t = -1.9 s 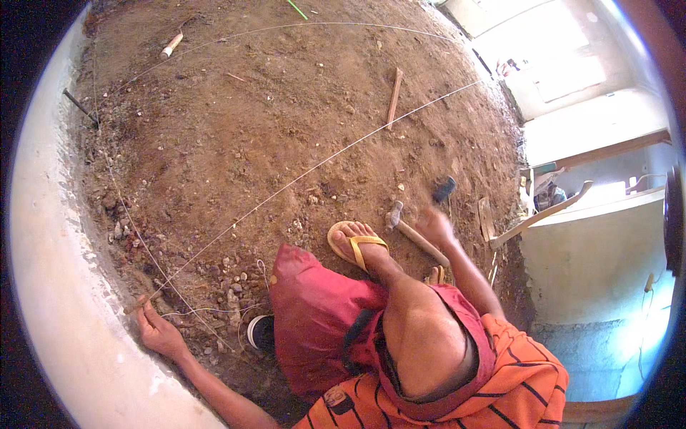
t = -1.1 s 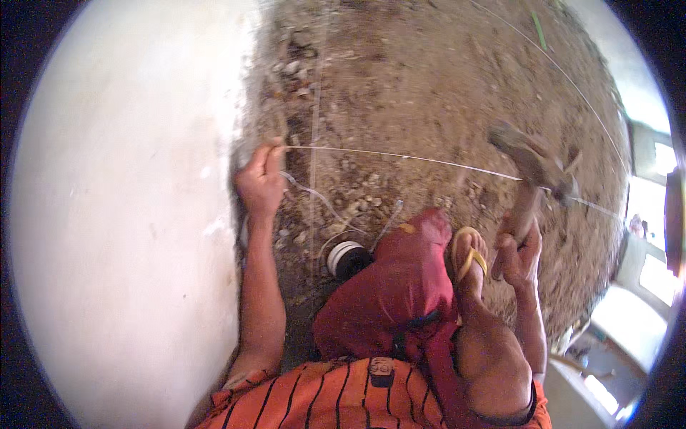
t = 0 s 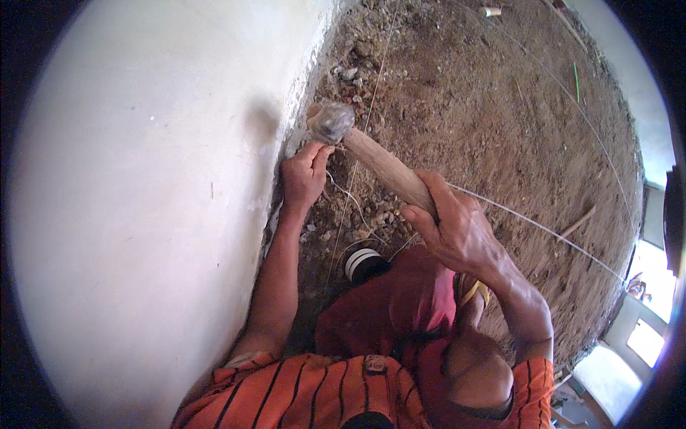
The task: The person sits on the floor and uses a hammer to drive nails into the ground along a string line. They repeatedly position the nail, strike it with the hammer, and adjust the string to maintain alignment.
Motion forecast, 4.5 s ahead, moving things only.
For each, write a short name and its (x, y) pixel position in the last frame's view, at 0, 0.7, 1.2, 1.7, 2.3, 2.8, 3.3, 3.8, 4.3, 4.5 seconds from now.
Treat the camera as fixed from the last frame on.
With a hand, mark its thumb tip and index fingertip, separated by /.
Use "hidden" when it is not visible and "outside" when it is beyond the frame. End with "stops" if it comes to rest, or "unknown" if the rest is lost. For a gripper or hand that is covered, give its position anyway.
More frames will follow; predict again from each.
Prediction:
wooden-handled hammer: (377, 161) (233, 130) (234, 124) (191, 144) (158, 131) (163, 136) (165, 137) (160, 132) (159, 139) (155, 144)
long rusty nail: (325, 144) (231, 131) (227, 132) (191, 128) (165, 129) (168, 129) (171, 129) (165, 124) stops
white string line: (482, 198) (262, 150) (246, 150) (204, 145) (177, 145) (178, 144) (182, 146) (155, 219) stops
left hand: (327, 148)/(326, 140) (231, 141)/(231, 134) (225, 139)/(225, 132) (189, 131)/(190, 129) (165, 134)/(165, 130) (168, 133)/(169, 129) (170, 134)/(170, 131) (163, 134)/(162, 130) (165, 131)/(168, 130) (168, 129)/(169, 135)
right hand: (409, 212)/(418, 173) (234, 166)/(247, 145) (235, 161)/(247, 139) (192, 161)/(199, 150) (155, 155)/(163, 140) (161, 155)/(169, 140) (164, 154)/(172, 139) (156, 152)/(164, 141) (155, 160)/(166, 148) (150, 160)/(165, 150)

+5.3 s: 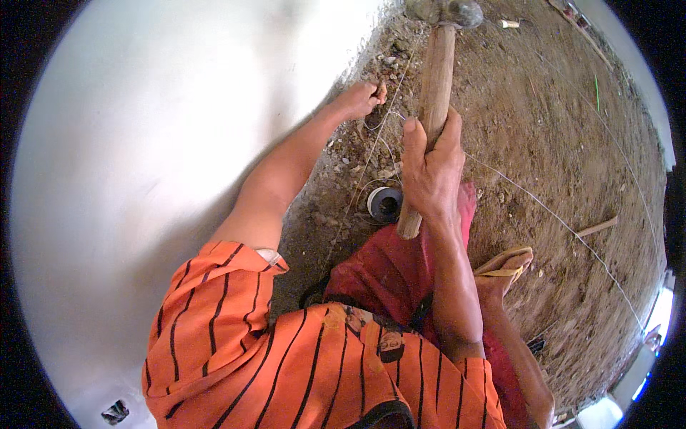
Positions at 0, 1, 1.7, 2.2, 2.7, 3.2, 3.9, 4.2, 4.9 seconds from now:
wooden-handled hammer: (436, 86) (403, 112) (487, 110) (388, 149) (387, 160) (408, 116) (374, 191) (643, 192) (405, 198)
long rusty nail: (378, 91) (365, 103) (381, 98) (354, 103) (368, 102) (353, 121) (363, 125) (363, 133) hidden
left hand: (377, 101)/(378, 99) (364, 113)/(364, 111) (379, 109)/(379, 108) (354, 113)/(352, 113) (375, 115)/(368, 112) (356, 123)/(354, 124) (366, 140)/(361, 142) (365, 142)/(364, 143) (378, 133)/(380, 123)
right hand: (408, 122)/(436, 106) (388, 161)/(406, 142) (422, 154)/(441, 142) (368, 168)/(384, 167) (380, 193)/(398, 184) (376, 181)/(387, 168) (365, 221)/(377, 214) (528, 178)/(535, 163) (367, 210)/(377, 208)

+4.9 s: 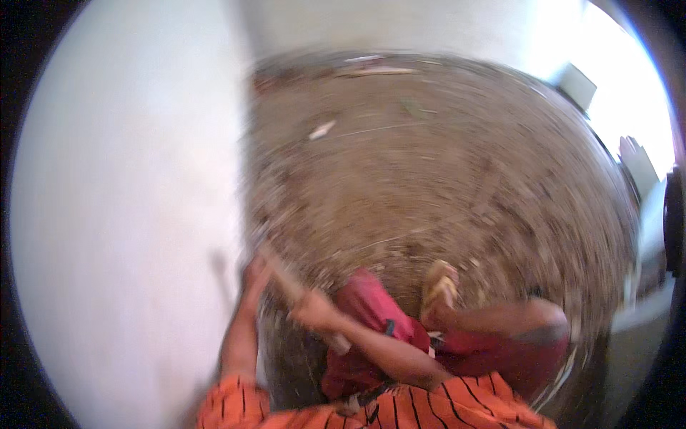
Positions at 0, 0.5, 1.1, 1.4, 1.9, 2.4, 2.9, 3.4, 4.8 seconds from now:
wooden-handled hammer: (292, 287) (261, 309) (256, 299) (272, 308) (274, 312) (286, 278) (276, 317) (276, 330) (291, 344)
left hand: (247, 269)/(244, 261) (242, 283)/(243, 278) (255, 277)/(256, 270) (251, 293)/(254, 286) (252, 285)/(252, 282) (257, 285)/(257, 283) (250, 288)/(247, 289) (240, 277)/(243, 275) (242, 285)/(244, 284)
right hand: (276, 319)/(283, 313) (273, 338)/(273, 323) (256, 326)/(260, 298) (273, 335)/(280, 321) (277, 335)/(285, 320) (276, 315)/(284, 301) (288, 350)/(285, 327) (284, 361)/(279, 334) (302, 376)/(300, 360)

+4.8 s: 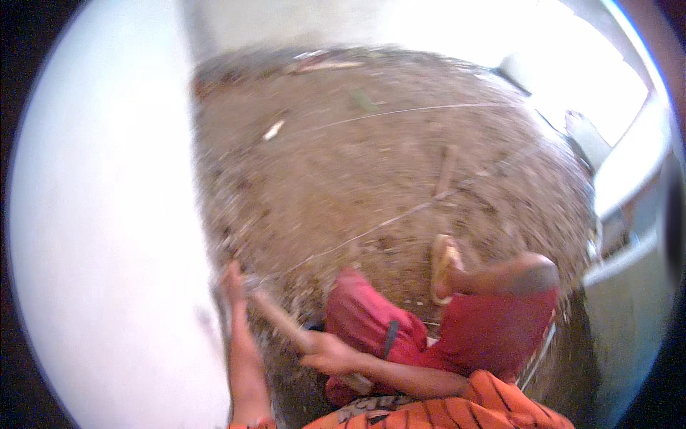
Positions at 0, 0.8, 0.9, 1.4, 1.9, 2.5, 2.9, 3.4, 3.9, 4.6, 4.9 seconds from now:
wooden-handled hammer: (289, 328) (185, 47) (196, 70) (285, 310) (223, 105) (281, 146) (337, 188) (301, 290) (269, 296) (277, 296) (270, 298)
left hand: (233, 269)/(235, 269) (238, 271)/(246, 278) (233, 271)/(240, 276) (230, 269)/(233, 270) (238, 268)/(241, 263) (334, 428)/(326, 424) (242, 329)/(227, 318) (239, 278)/(234, 275) (244, 277)/(239, 274) stops
right hand: (303, 362)/(299, 345) (184, 64)/(192, 67) (189, 95)/(198, 93) (275, 321)/(283, 313) (211, 116)/(217, 120) (403, 212)/(398, 201) (343, 225)/(337, 199) (297, 324)/(304, 305) (273, 320)/(279, 303) (283, 314)/(285, 302) (279, 315)/(283, 302)

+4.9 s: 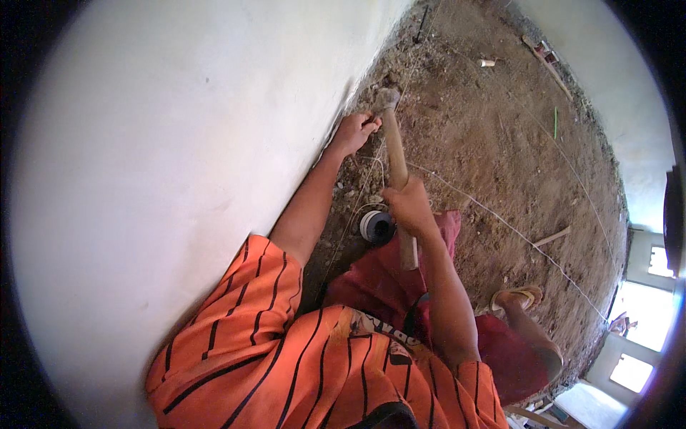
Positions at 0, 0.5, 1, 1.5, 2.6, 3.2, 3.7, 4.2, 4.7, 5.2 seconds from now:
wooden-handled hammer: (397, 166) (562, 135) (387, 172) (366, 163) (402, 156) (399, 191) (611, 131) (476, 123) (413, 189) (407, 183)
long rusty nail: (372, 119) (378, 122) hidden hidden (372, 117) (371, 132) (372, 127) (358, 133) (365, 141) (368, 132)
left hand: (376, 125)/(374, 120) (381, 129)/(381, 129) (366, 123)/(359, 116) (356, 110)/(353, 115) (376, 121)/(372, 118) (380, 129)/(373, 125) (384, 128)/(376, 130) (369, 139)/(365, 137) (374, 123)/(367, 127) (371, 131)/(366, 132)
right hand: (391, 186)/(401, 180) (443, 147)/(459, 146) (369, 191)/(377, 191) (360, 188)/(368, 180) (379, 176)/(393, 174) (386, 205)/(395, 199) (551, 118)/(551, 105) (442, 169)/(452, 166) (396, 199)/(404, 198) (396, 198)/(405, 198)

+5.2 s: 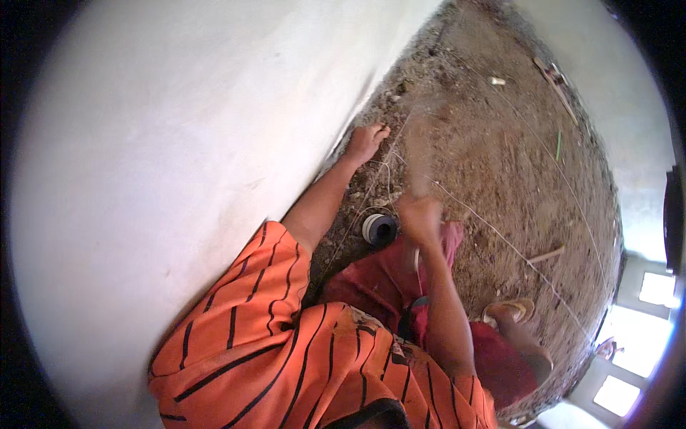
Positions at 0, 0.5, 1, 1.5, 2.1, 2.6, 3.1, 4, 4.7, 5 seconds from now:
wooden-handled hammer: (419, 177) (601, 109) (583, 167) (437, 192) (387, 234) (365, 255) (347, 246) (428, 328) (416, 334) (416, 334)
long rusty nail: (383, 129) (375, 139) (367, 153) (348, 165) (343, 184) (348, 190) (336, 177) (338, 180) (331, 186) (342, 194)
left hand: (385, 128)/(380, 129) (385, 142)/(381, 144) (376, 154)/(370, 156) (357, 164)/(353, 163) (349, 185)/(345, 180) (353, 189)/(349, 182) (349, 192)/(346, 187) (332, 193)/(332, 181) (326, 194)/(328, 185) (332, 208)/(332, 199)
right hand: (409, 190)/(417, 191) (476, 156)/(486, 150) (545, 162)/(537, 164) (416, 209)/(418, 210) (373, 243)/(380, 239) (357, 253)/(367, 250) (344, 266)/(349, 268) (417, 327)/(425, 326) (321, 259)/(323, 250) (394, 308)/(402, 299)

